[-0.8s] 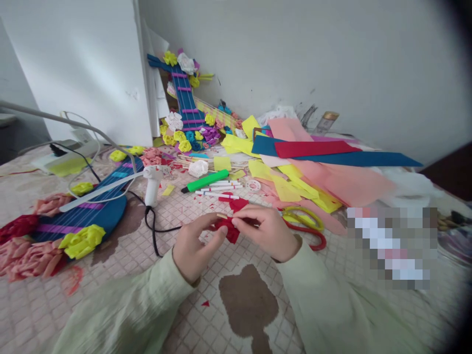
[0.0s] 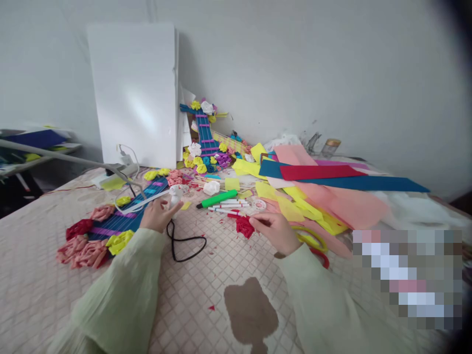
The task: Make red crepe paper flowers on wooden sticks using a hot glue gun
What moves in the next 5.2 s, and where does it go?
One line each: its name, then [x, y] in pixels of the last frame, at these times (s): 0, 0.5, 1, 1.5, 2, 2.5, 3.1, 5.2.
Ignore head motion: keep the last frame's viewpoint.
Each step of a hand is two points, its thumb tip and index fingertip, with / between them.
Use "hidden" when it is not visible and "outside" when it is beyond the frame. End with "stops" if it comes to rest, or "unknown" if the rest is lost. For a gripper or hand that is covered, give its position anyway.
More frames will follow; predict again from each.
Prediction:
white hot glue gun: [173, 197] [188, 206] [220, 252] [221, 253] [221, 251] [222, 251] [221, 252] [172, 192]
left hand: [180, 204]/[169, 209] [196, 215]/[197, 213] [212, 246]/[216, 242] [215, 247]/[216, 246] [215, 248]/[215, 246] [214, 247]/[216, 247] [213, 247]/[214, 249] [183, 201]/[178, 205]

